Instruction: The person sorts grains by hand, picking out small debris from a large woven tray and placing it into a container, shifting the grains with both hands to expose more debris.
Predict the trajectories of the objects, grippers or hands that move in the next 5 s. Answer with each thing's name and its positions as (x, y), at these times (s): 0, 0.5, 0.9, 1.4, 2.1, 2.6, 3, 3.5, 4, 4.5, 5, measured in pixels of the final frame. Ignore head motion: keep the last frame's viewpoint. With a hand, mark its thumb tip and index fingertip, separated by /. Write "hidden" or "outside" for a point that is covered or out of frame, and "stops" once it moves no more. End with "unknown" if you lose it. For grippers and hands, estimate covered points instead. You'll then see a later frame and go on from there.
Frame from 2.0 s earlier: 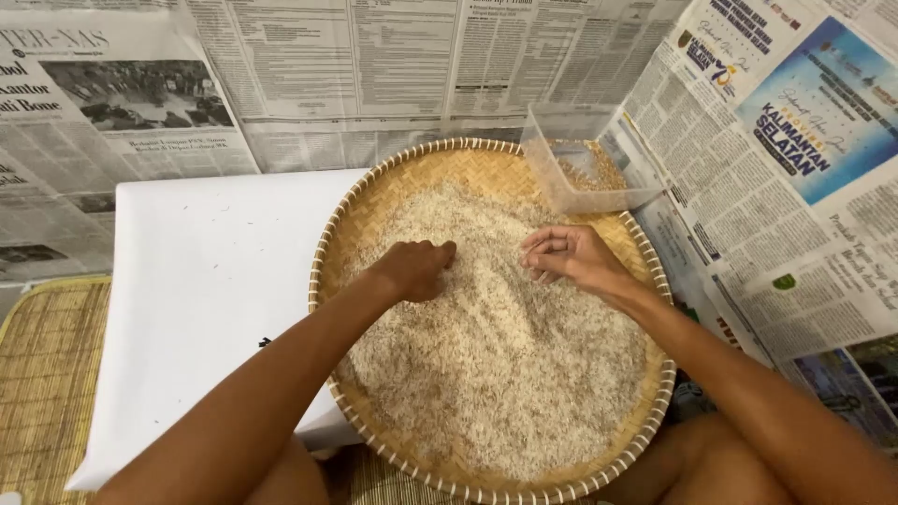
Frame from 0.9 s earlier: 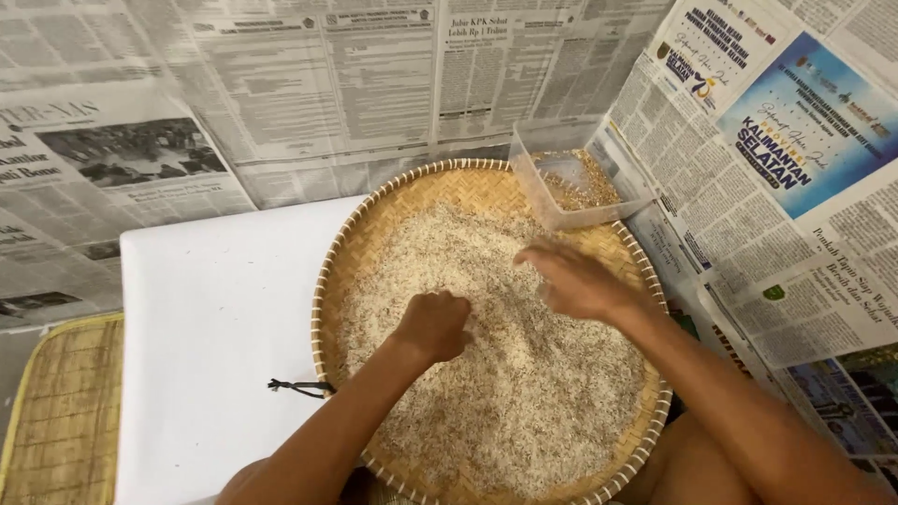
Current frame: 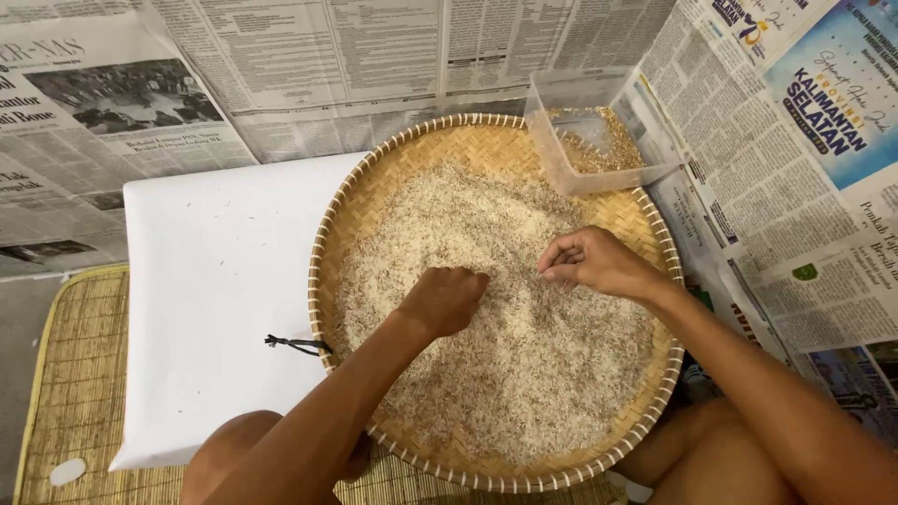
left hand: (466, 304)/(468, 294) (470, 300)/(474, 291) (467, 301)/(471, 288) (501, 310)/(512, 307) (482, 273)/(484, 264) (472, 277)/(471, 267) (485, 293)/(480, 289) (475, 319)/(468, 287) (494, 340)/(496, 319) (438, 274)/(443, 262) (470, 299)/(477, 294)
right hand: (550, 275)/(545, 271) (511, 299)/(504, 299) (532, 271)/(527, 272) (574, 208)/(570, 206) (558, 288)/(555, 287) (553, 266)/(550, 270) (614, 163)/(600, 187) (535, 306)/(535, 245) (546, 284)/(546, 283) (543, 295)/(545, 290) (548, 278)/(541, 278)

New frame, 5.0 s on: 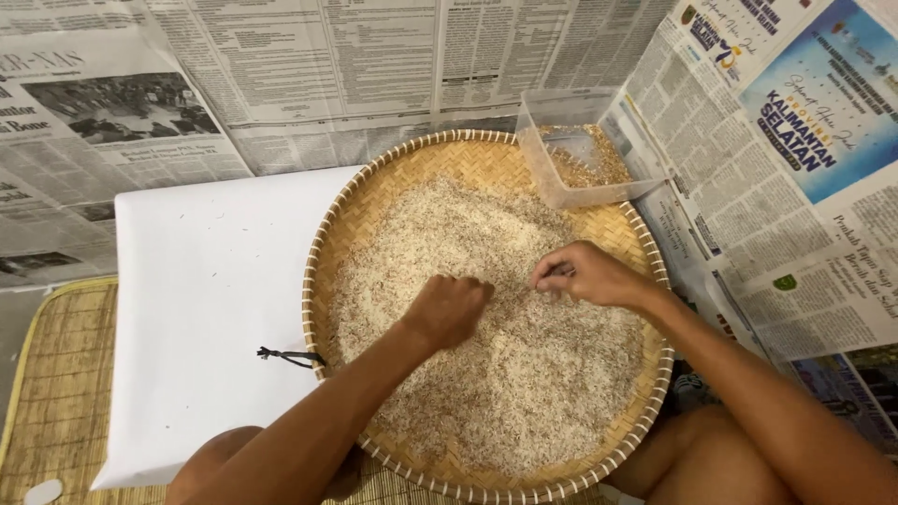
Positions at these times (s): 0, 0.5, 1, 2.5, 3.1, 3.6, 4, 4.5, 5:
left hand: (468, 307)/(475, 302) (488, 341)/(501, 336) (481, 328)/(492, 319) (459, 318)/(466, 315) (503, 350)/(474, 298) (480, 318)/(479, 296) (477, 292)/(479, 279) (464, 265)/(466, 257) (468, 278)/(469, 271)
right hand: (544, 285)/(537, 286) (554, 273)/(551, 274) (562, 239)/(560, 254) (578, 211)/(564, 211) (536, 319)/(530, 309) (517, 299)/(514, 296) (522, 282)/(515, 274) (610, 164)/(617, 164) (516, 294)/(513, 287)

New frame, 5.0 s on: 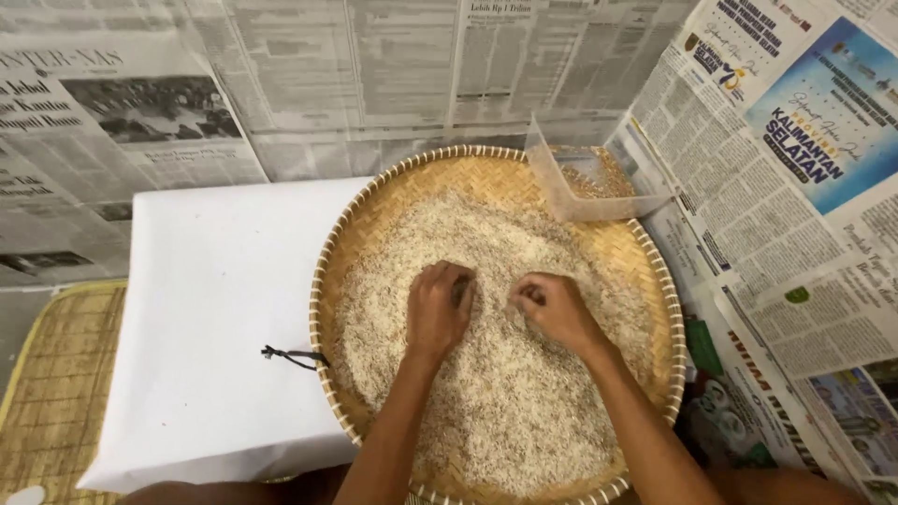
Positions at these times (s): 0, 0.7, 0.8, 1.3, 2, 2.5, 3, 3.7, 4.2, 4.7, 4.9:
left hand: (470, 288)/(470, 281) (474, 271)/(469, 266) (472, 273)/(470, 270) (476, 274)/(475, 270) (477, 273)/(481, 273) (472, 263)/(427, 235) (488, 281)/(491, 270) (464, 270)/(463, 265) (439, 219)/(500, 211) (401, 234)/(475, 212) (407, 236)/(478, 219)
right hand: (516, 304)/(514, 298) (507, 272)/(502, 268) (520, 261)/(515, 256) (503, 274)/(499, 269) (511, 267)/(508, 260) (612, 189)/(602, 183) (538, 269)/(543, 256) (537, 259)/(527, 256) (541, 246)/(514, 245) (509, 251)/(501, 246) (493, 269)/(490, 262)

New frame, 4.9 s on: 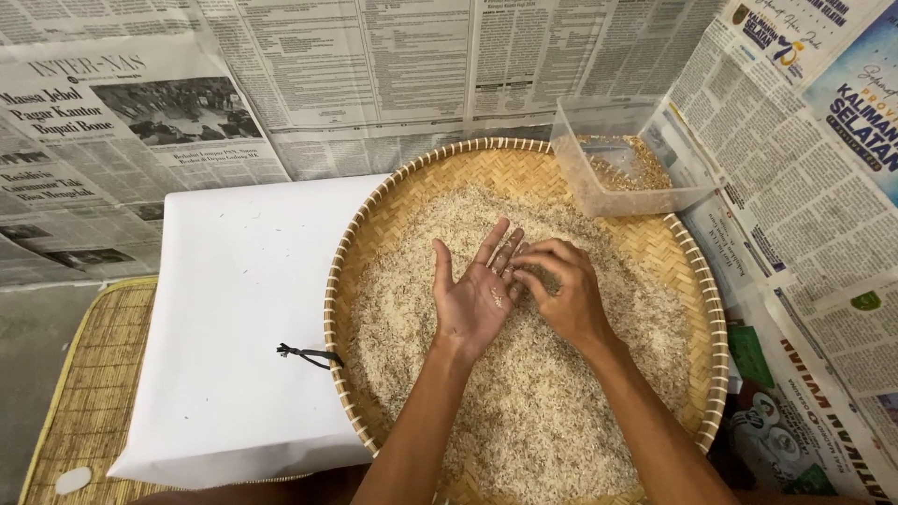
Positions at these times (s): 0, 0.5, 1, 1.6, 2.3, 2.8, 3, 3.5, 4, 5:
left hand: (429, 237)/(504, 219) (436, 234)/(506, 216) (415, 240)/(486, 215) (436, 240)/(503, 218) (438, 244)/(492, 227) (457, 244)/(510, 235) (432, 239)/(485, 223) (465, 262)/(471, 222) (576, 304)/(568, 291) (423, 230)/(500, 207)
right hand: (520, 271)/(517, 263) (528, 265)/(526, 265) (506, 287)/(503, 282) (513, 290)/(506, 284) (510, 288)/(503, 284) (501, 299)/(496, 293) (513, 276)/(509, 271) (660, 176)/(654, 152) (587, 236)/(572, 228) (541, 255)/(535, 243)

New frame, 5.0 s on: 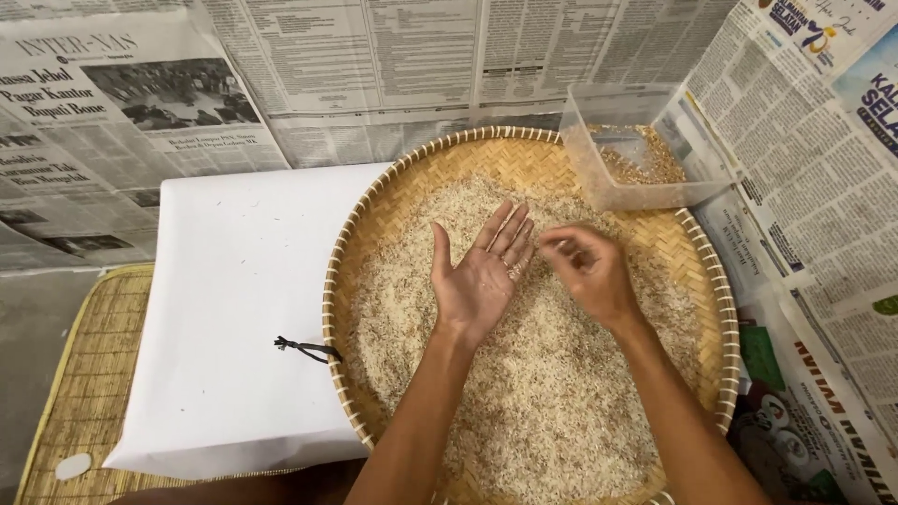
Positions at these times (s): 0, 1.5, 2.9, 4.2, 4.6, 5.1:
left hand: (425, 223)/(505, 199) (453, 243)/(525, 242) (468, 236)/(545, 244) (459, 236)/(538, 225) (453, 235)/(542, 239) (447, 237)/(527, 227)
right hand: (547, 249)/(541, 237) (515, 271)/(514, 268) (506, 270)/(502, 262) (645, 154)/(654, 132) (545, 246)/(545, 243) (522, 271)/(523, 268)

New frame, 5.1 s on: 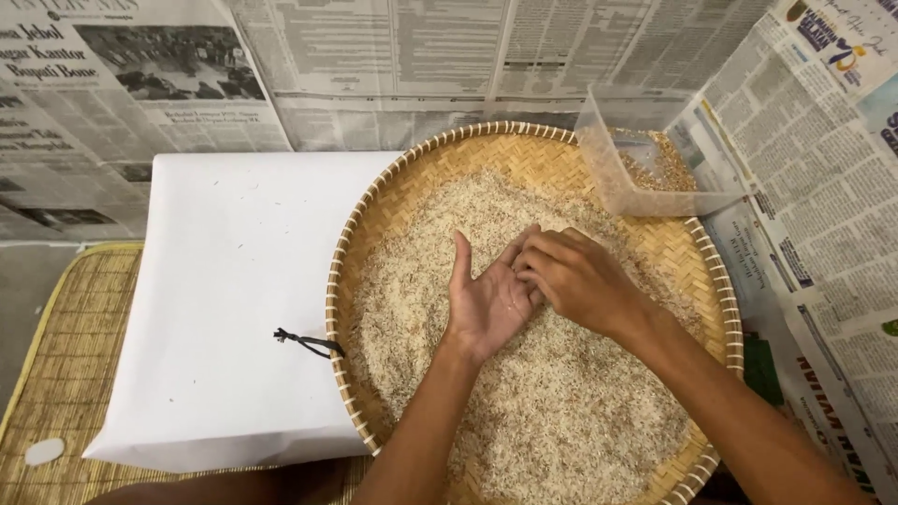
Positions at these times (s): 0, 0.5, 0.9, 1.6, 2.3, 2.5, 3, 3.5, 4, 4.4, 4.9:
left hand: (452, 234)/(533, 228) (420, 231)/(496, 205) (425, 231)/(499, 207) (444, 232)/(512, 216) (456, 237)/(518, 228) (516, 232)/(504, 218) (491, 237)/(444, 214) (500, 251)/(471, 232) (485, 251)/(463, 252) (517, 258)/(515, 239) (472, 156)/(541, 184)
right hand: (527, 273)/(527, 270) (503, 291)/(504, 291) (511, 288)/(507, 283) (610, 184)/(611, 172) (506, 291)/(501, 290) (545, 268)/(546, 271) (603, 241)/(600, 231) (543, 307)/(515, 280) (599, 289)/(573, 269) (555, 276)/(551, 269) (558, 247)/(552, 260)

